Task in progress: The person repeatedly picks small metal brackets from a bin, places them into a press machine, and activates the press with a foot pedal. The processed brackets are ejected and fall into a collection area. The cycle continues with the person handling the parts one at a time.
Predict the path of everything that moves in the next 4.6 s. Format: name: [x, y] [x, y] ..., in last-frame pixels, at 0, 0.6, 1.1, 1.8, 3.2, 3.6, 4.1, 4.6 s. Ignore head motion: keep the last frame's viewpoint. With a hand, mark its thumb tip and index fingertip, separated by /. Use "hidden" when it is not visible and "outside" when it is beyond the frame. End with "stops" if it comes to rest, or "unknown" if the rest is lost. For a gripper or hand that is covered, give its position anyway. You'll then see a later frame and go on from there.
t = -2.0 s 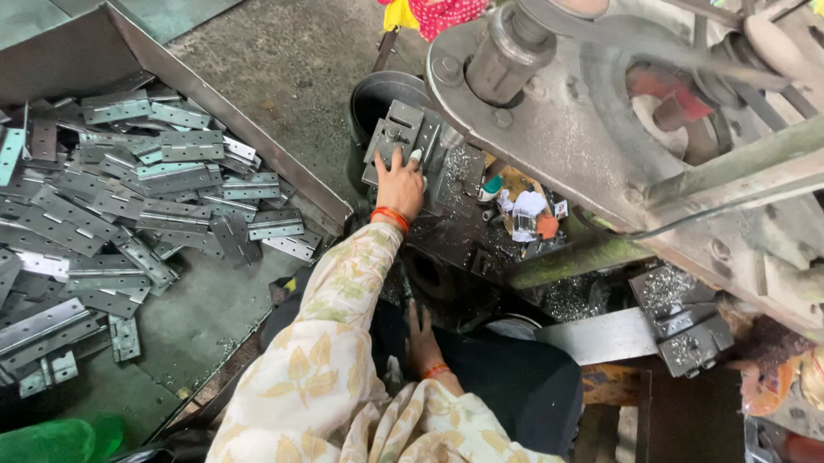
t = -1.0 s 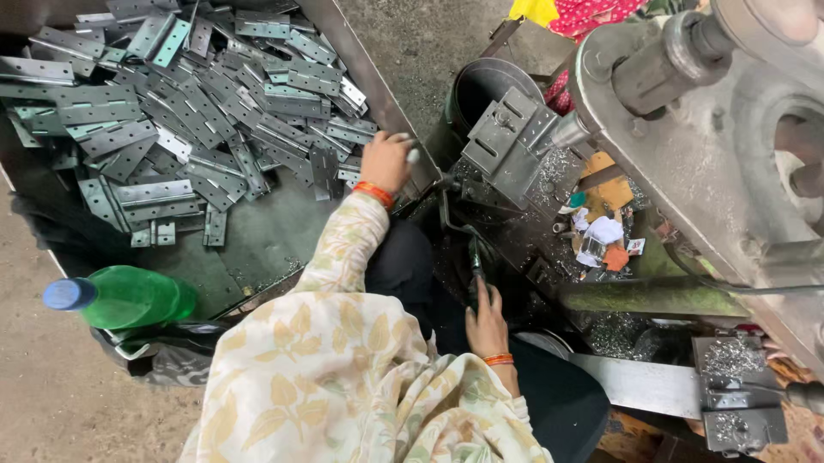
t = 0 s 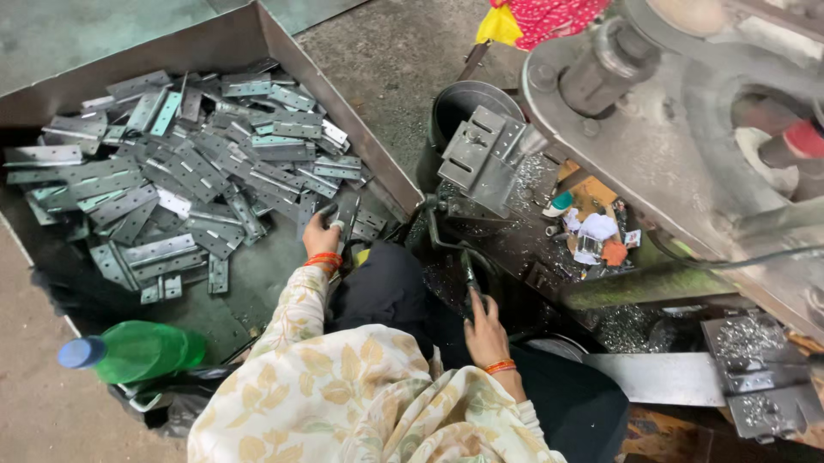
press lever with black grip: [471, 280] [468, 278] [460, 278] [453, 298] [456, 283] [443, 302] [462, 280] [462, 282]
pair of shiny steel hinge brackets: [342, 219] [497, 183] [496, 160] [496, 156] [495, 145] [494, 147] [501, 147] [502, 148]
left hand: [337, 223]/[330, 204] [479, 212]/[475, 196] [483, 202]/[473, 192] [478, 189]/[475, 179] [480, 175]/[482, 166] [482, 175]/[484, 166] [481, 193]/[474, 186] [482, 176]/[487, 165]
right hand: [466, 322]/[473, 287] [461, 323]/[470, 286] [451, 317]/[469, 280] [444, 325]/[466, 288] [452, 328]/[468, 290] [429, 336]/[449, 301] [455, 316]/[471, 279] [458, 321]/[473, 282]

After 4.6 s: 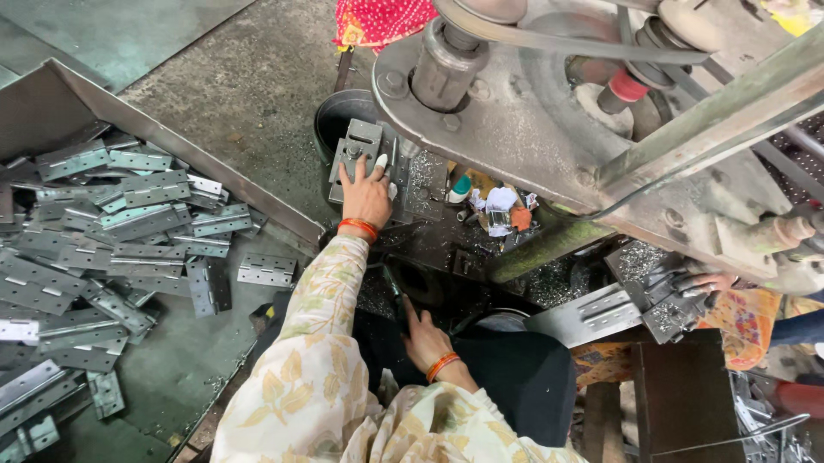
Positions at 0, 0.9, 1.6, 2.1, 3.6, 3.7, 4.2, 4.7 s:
pair of shiny steel hinge brackets: [391, 159] [395, 159] [391, 200] [394, 212] [390, 181] [390, 179] [390, 172] [390, 168]
left hand: [384, 189]/[386, 177] [387, 187]/[382, 185] [375, 236]/[374, 223] [387, 228]/[387, 215] [385, 215]/[378, 209] [385, 208]/[380, 202] [382, 198]/[378, 193] [380, 194]/[379, 188]
right hand: [404, 338]/[407, 294] [406, 334]/[410, 291] [402, 321]/[408, 279] [401, 318]/[412, 285] [405, 332]/[420, 294] [400, 345]/[413, 307] stops

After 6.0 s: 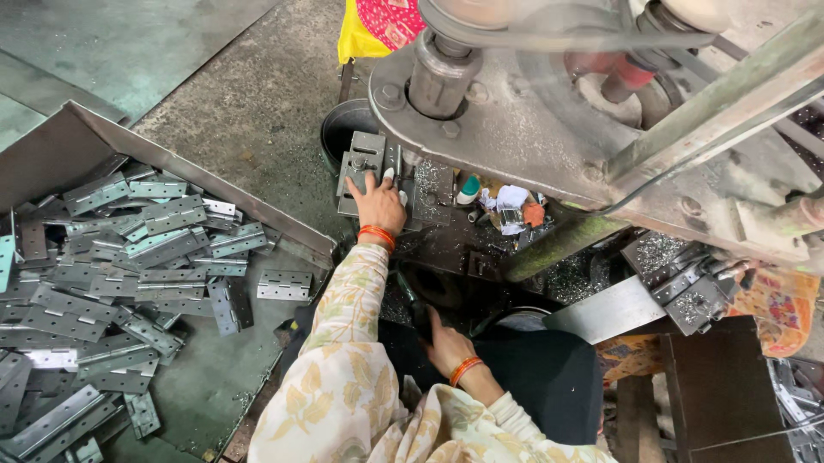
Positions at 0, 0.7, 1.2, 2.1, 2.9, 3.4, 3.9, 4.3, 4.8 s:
press lever with black grip: [416, 310] [417, 310] [422, 306] [419, 308] [413, 321] [415, 317] [415, 319] [411, 324] [410, 329]
pair of dark steel hinge brackets: [230, 305] [230, 305] [227, 291] [362, 198] [391, 174] [395, 177] [396, 173] stops
left hand: [396, 195]/[392, 194] [309, 231]/[300, 216] [245, 312]/[219, 299] [363, 232]/[357, 206] [390, 212]/[398, 194] [392, 198]/[387, 193] [387, 192]/[385, 188] [390, 194]/[385, 188] [383, 189]/[385, 181]
right hand: [424, 343]/[435, 305] [424, 338]/[432, 304] [425, 328]/[433, 295] [422, 336]/[434, 300] [413, 347]/[427, 315] [418, 344]/[432, 313] [423, 349]/[436, 318] [411, 349]/[426, 316] [405, 352]/[421, 321]

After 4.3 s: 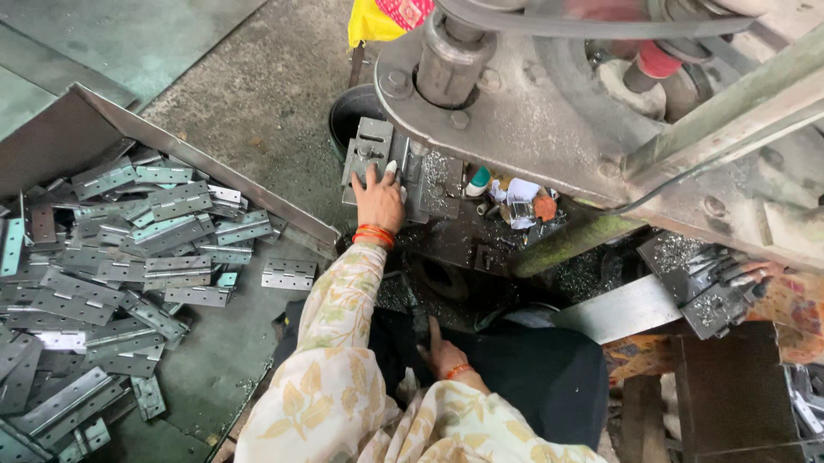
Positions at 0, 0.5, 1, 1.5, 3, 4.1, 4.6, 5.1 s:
press lever with black grip: [420, 319] [418, 324] [423, 303] [426, 308] [422, 289] [416, 324] [411, 321] [418, 303]
pair of dark steel hinge brackets: [406, 159] [409, 159] [409, 168] [407, 194] [406, 191] [401, 165] [392, 158] [396, 149]
left hand: [400, 188]/[395, 181] [394, 182]/[395, 174] [402, 206]/[396, 198] [398, 211]/[395, 205] [413, 220]/[399, 203] [398, 191]/[396, 184] [391, 183]/[390, 180] [397, 182]/[393, 172]
right hand: [419, 344]/[435, 311] [412, 347]/[430, 316] [428, 333]/[444, 299] [428, 335]/[443, 301] [426, 271]/[426, 247] [413, 346]/[430, 312] [411, 348]/[426, 314] [425, 336]/[438, 303]

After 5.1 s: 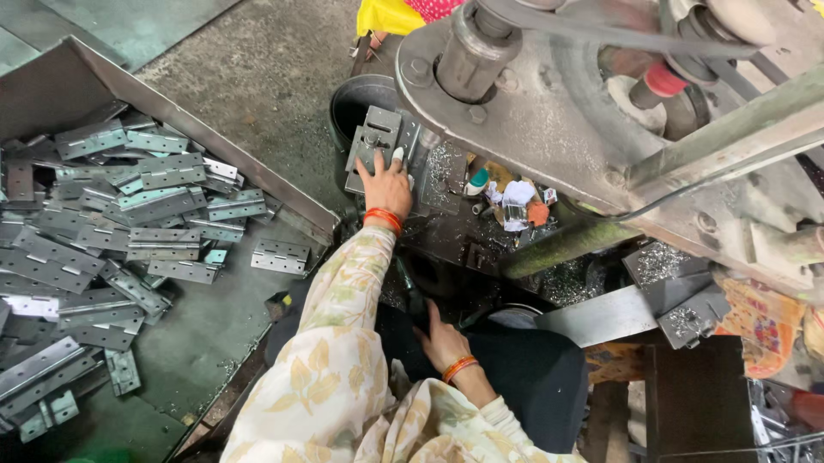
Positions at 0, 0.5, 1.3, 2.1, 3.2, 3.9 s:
press lever with black grip: [413, 301] [411, 320] [424, 301] [426, 306] [424, 303] [421, 297]
shiny steel hinge bracket: [279, 256] [279, 256] [299, 252] [235, 307] [420, 184] [413, 166]
left hand: [405, 178]/[401, 168] [400, 184]/[400, 173] [297, 269]/[298, 243] [246, 315]/[220, 294] [403, 205]/[402, 201] [402, 202]/[401, 203]

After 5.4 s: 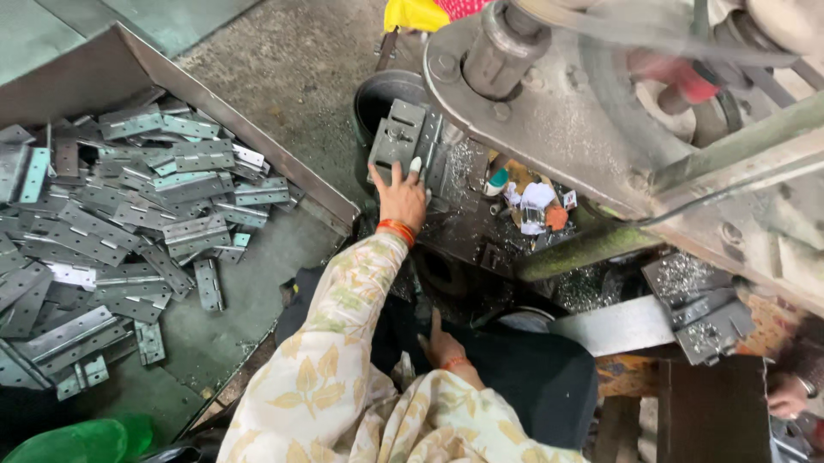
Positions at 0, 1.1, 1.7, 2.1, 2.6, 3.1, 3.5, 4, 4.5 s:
press lever with black grip: [422, 311] [419, 328] [420, 322] [428, 311] [424, 325] [433, 301] [436, 298] [439, 290] [439, 284]
shiny steel hinge bracket: [431, 145] [428, 157] [431, 154] [432, 154] [433, 156] [438, 148] [442, 142] [429, 183] [432, 201]
left hand: [425, 193]/[418, 187] [424, 195]/[419, 187] [422, 183]/[420, 180] [420, 186]/[420, 181] [422, 182]/[422, 176] [421, 196]/[422, 184] [433, 165]/[430, 166] [425, 220]/[416, 207] [430, 206]/[430, 194]
right hand: [419, 337]/[439, 308] [413, 351]/[435, 321] [415, 347]/[436, 317] [431, 339]/[448, 312] [422, 352]/[442, 322] [434, 328]/[453, 299] [438, 328]/[456, 295] [439, 315]/[457, 288] [452, 298]/[463, 277]

